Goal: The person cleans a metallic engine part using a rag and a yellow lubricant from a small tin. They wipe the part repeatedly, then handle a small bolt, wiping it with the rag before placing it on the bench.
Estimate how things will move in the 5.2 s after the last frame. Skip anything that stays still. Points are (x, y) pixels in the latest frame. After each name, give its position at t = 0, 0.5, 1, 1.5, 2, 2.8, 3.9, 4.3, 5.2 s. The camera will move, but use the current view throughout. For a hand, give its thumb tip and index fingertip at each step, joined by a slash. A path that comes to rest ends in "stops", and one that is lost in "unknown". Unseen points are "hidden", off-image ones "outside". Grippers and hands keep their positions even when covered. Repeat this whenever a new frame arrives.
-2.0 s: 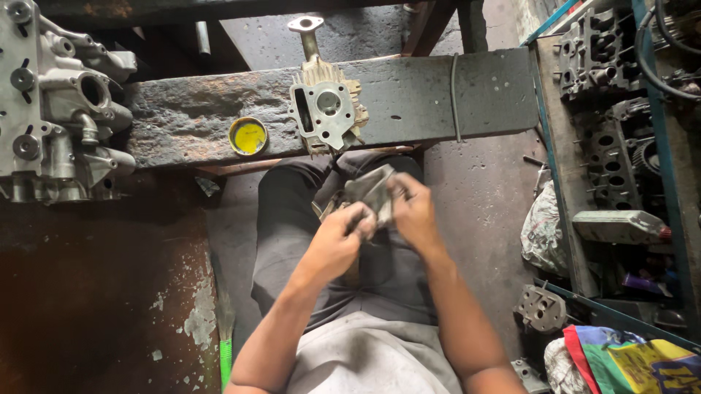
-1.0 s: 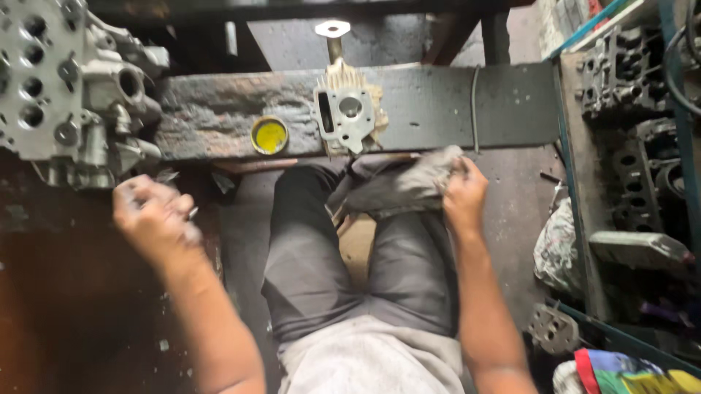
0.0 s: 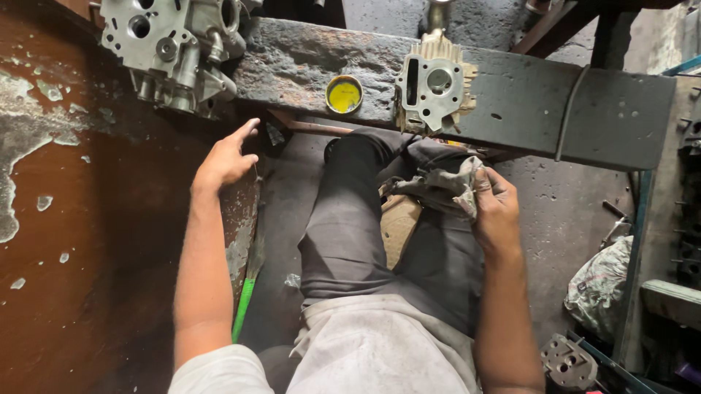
dirty grey rag: (447, 186) (443, 185) (444, 189) (434, 191) (419, 239) (422, 244) (492, 136) stops
small metal engine valve: (255, 170) (266, 169) (280, 169) (296, 169) (426, 197) (435, 204) hidden hidden hidden
left hand: (255, 157)/(257, 121) (260, 147)/(260, 147) (265, 174)/(249, 140) (293, 152)/(291, 141) (425, 197)/(435, 182) (434, 187)/(435, 176) (410, 165)/(404, 158) (410, 169)/(402, 166) (411, 171)/(401, 165)
right hand: (480, 167)/(461, 171) (475, 171)/(457, 172) (473, 169)/(453, 172) (462, 187)/(449, 176) (433, 229)/(431, 204) (444, 214)/(436, 200) unknown

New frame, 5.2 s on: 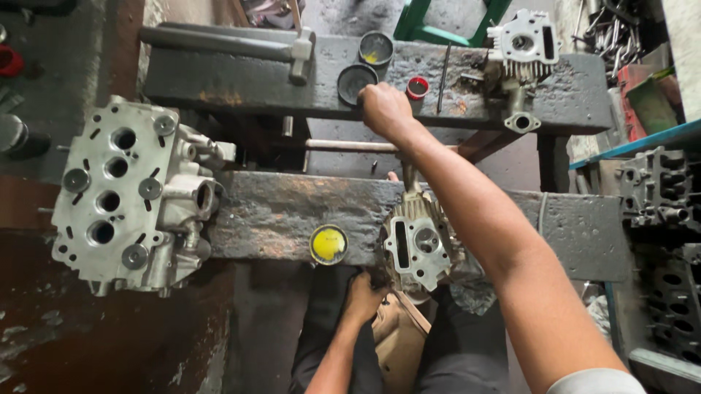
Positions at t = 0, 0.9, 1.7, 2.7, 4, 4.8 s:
left hand: (389, 287)/(378, 279) (391, 280)/(383, 270) outside outside outside outside
right hand: (368, 107)/(363, 104) (364, 101)/(360, 82) outside outside outside outside

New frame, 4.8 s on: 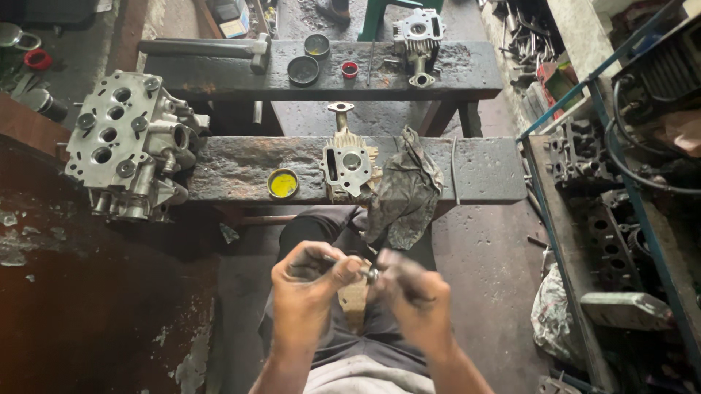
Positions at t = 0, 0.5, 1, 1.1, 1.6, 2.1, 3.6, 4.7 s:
dirty grey rag: (405, 192) (405, 192) (405, 192) (405, 192) (405, 192) (400, 185) (423, 170) (415, 167)
small metal engine valve: (359, 269) (323, 269) (346, 273) (352, 274) (330, 260) (319, 247) (317, 247) (329, 244)
left hand: (351, 263)/(341, 258) (316, 261)/(302, 257) (336, 269)/(328, 256) (336, 270)/(333, 256) (328, 261)/(317, 254) (313, 243)/(299, 240) (312, 240)/(303, 240) (324, 244)/(309, 242)
right hand: (386, 276)/(391, 248) (368, 265)/(356, 228) (369, 286)/(364, 266) (371, 288)/(366, 268) (375, 256)/(376, 227) (402, 180)/(421, 162) (438, 155)/(441, 149) (368, 265)/(358, 239)

